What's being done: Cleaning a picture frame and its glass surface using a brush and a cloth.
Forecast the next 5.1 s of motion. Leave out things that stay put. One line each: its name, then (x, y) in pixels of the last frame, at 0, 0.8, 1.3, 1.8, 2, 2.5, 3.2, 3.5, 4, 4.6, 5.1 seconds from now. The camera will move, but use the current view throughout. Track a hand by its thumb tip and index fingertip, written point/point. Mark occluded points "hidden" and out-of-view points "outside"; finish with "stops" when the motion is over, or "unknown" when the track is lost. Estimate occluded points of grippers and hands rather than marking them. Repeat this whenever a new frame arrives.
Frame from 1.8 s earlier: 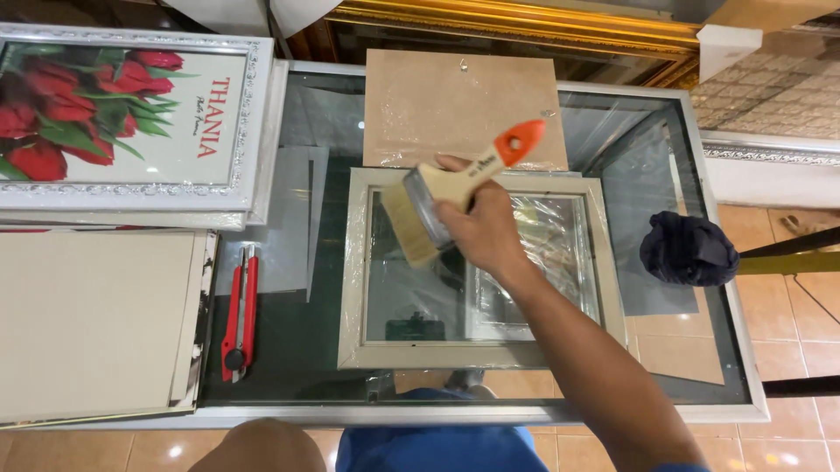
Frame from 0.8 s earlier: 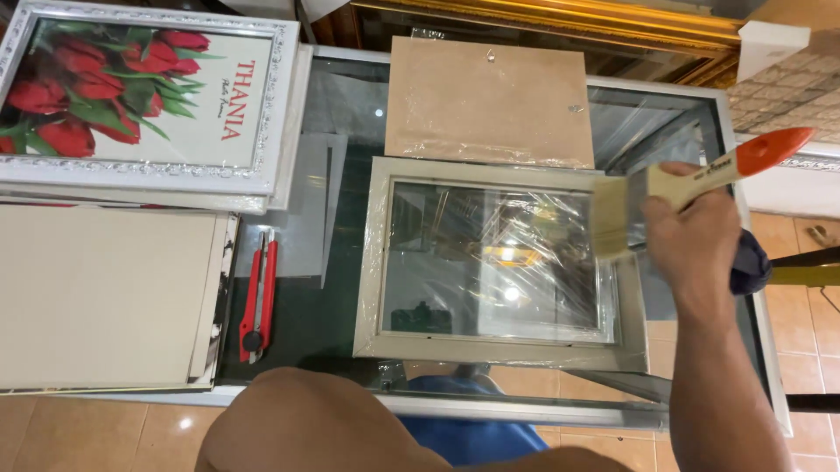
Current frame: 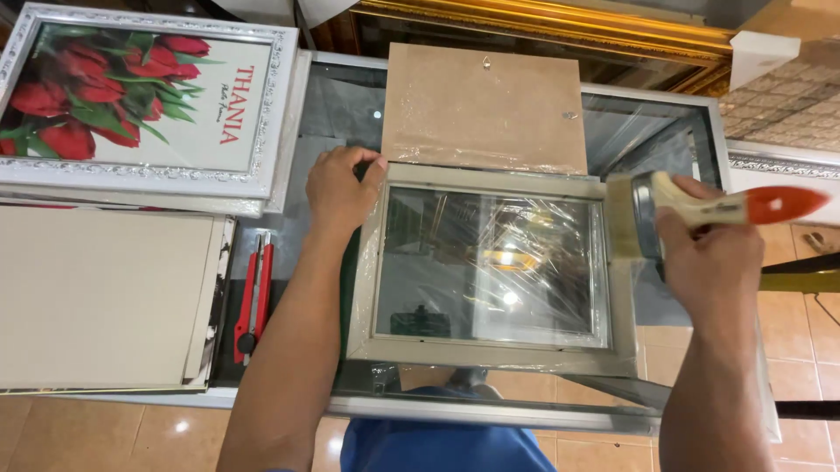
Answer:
wide paintbrush with orange-tipped handle: (689, 212) (486, 222) (535, 247) (575, 296) (541, 242) (614, 222) (638, 259) (456, 311) (624, 243) (639, 237) (571, 260)
right hand: (657, 219)/(664, 184) (476, 240)/(462, 215) (527, 264)/(509, 238) (556, 320)/(533, 295) (532, 267)/(521, 228) (602, 242)/(590, 210) (629, 262)/(620, 238) (466, 324)/(455, 309) (610, 245)/(604, 233) (636, 237)/(623, 233) (570, 268)/(558, 257)

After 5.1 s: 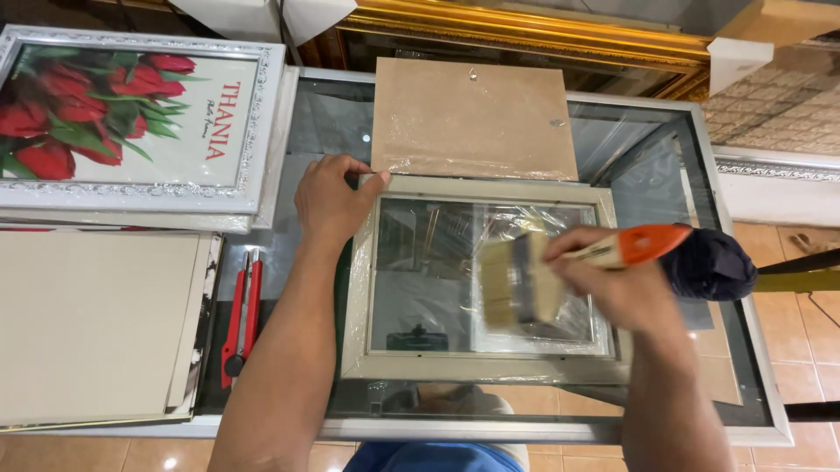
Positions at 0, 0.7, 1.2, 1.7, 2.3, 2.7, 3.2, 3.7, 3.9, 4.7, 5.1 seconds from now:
wide paintbrush with orange-tipped handle: (562, 266) (592, 248) (464, 275) (482, 258) (579, 241) (609, 234) (507, 227) (681, 227) (553, 235) (461, 261) (655, 242)
right hand: (561, 273)/(549, 263) (596, 246)/(581, 235) (474, 287)/(471, 259) (488, 269)/(485, 242) (577, 240)/(566, 226) (618, 236)/(603, 221) (539, 236)/(536, 212) (727, 217)/(713, 207) (599, 226)/(590, 216) (500, 255)/(488, 242) (696, 218)/(685, 215)

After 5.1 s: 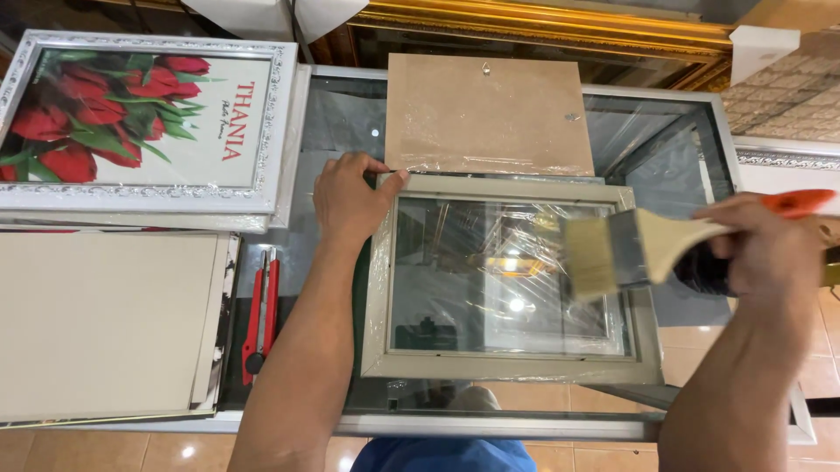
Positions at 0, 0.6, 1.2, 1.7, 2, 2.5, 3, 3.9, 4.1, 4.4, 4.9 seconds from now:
wide paintbrush with orange-tipped handle: (676, 239) (712, 250) (729, 270) (567, 263) (640, 246) (477, 280) (475, 240) (485, 246) (576, 236) (646, 217) (644, 232)
right hand: (719, 215)/(708, 212) (757, 221)/(747, 220) (775, 241)/(754, 241) (609, 240)/(597, 237) (680, 217)/(672, 218) (508, 256)/(501, 255) (502, 227)/(496, 219) (496, 297)/(490, 275) (581, 275)/(582, 249) (646, 234)/(656, 208) (647, 246)/(648, 229)

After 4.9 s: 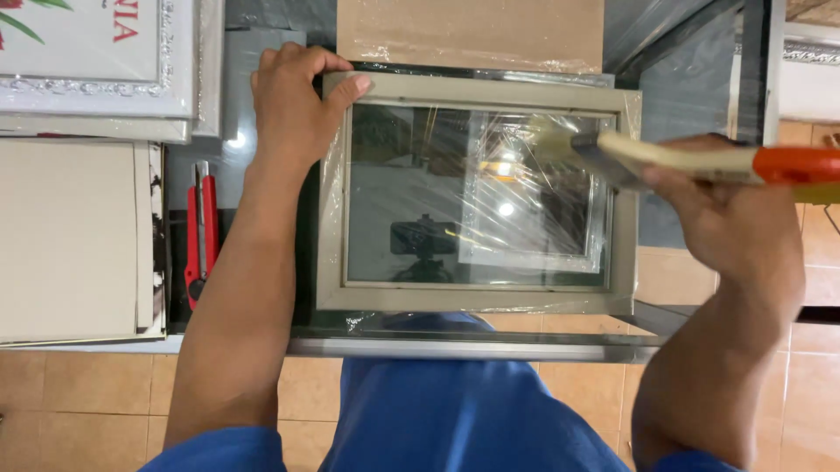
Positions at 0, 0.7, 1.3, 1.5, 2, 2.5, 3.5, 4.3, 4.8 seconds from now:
wide paintbrush with orange-tipped handle: (656, 160) (345, 269) (675, 132) (598, 279) (759, 16) (710, 44) stops
dark navy cloth: (819, 240) (819, 240) (819, 240) (819, 240) (819, 240) outside (498, 169) hidden (411, 169)
left hand: (367, 88)/(346, 79) (367, 96)/(348, 90) (374, 86)/(351, 76) (372, 85)/(350, 75) (368, 87)/(346, 70) (372, 100)/(361, 77) (369, 96)/(371, 82) stops
right hand: (655, 178)/(661, 155) (361, 291)/(359, 279) (662, 161)/(680, 132) (597, 307)/(584, 261) outside (695, 181)/(730, 143) (524, 170)/(534, 155) (577, 175)/(592, 159) (442, 176)/(451, 157)

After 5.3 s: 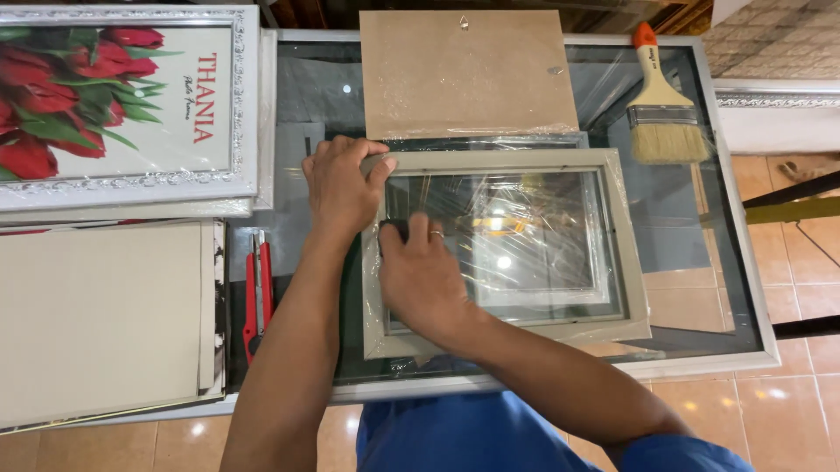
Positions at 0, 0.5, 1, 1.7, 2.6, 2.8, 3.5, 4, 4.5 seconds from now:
dark navy cloth: (396, 246) (514, 245) (401, 283) (524, 237) (485, 216) (415, 207) (553, 208) (483, 222) (566, 236)
left hand: (393, 165)/(386, 156) (391, 164)/(389, 158) (381, 158)/(386, 158) (512, 258)/(500, 239) (463, 213)/(465, 166) (412, 210)/(394, 176) (559, 210)/(537, 202) (485, 212)/(457, 207) (564, 223)/(538, 214)
right hand: (399, 259)/(405, 242) (505, 244)/(509, 223) (414, 296)/(400, 282) (539, 223)/(510, 193) (548, 213)/(556, 184) (607, 177)/(611, 151) (608, 184)/(601, 153) (613, 184)/(604, 153) (606, 185)/(602, 154)

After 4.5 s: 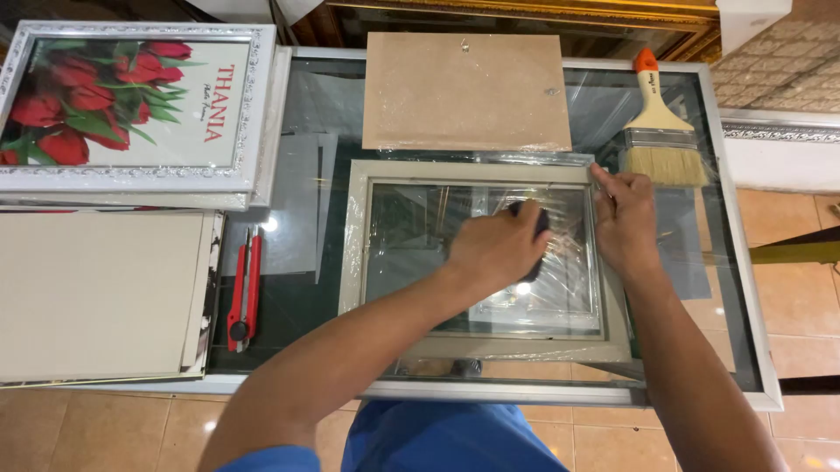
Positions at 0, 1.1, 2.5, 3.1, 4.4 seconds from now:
dark navy cloth: (529, 240) (400, 257) (563, 262) (405, 293) (575, 280)
left hand: (541, 230)/(520, 222) (418, 250)/(396, 246) (592, 280)/(576, 257) (384, 295)/(414, 294) (575, 282)/(565, 251)

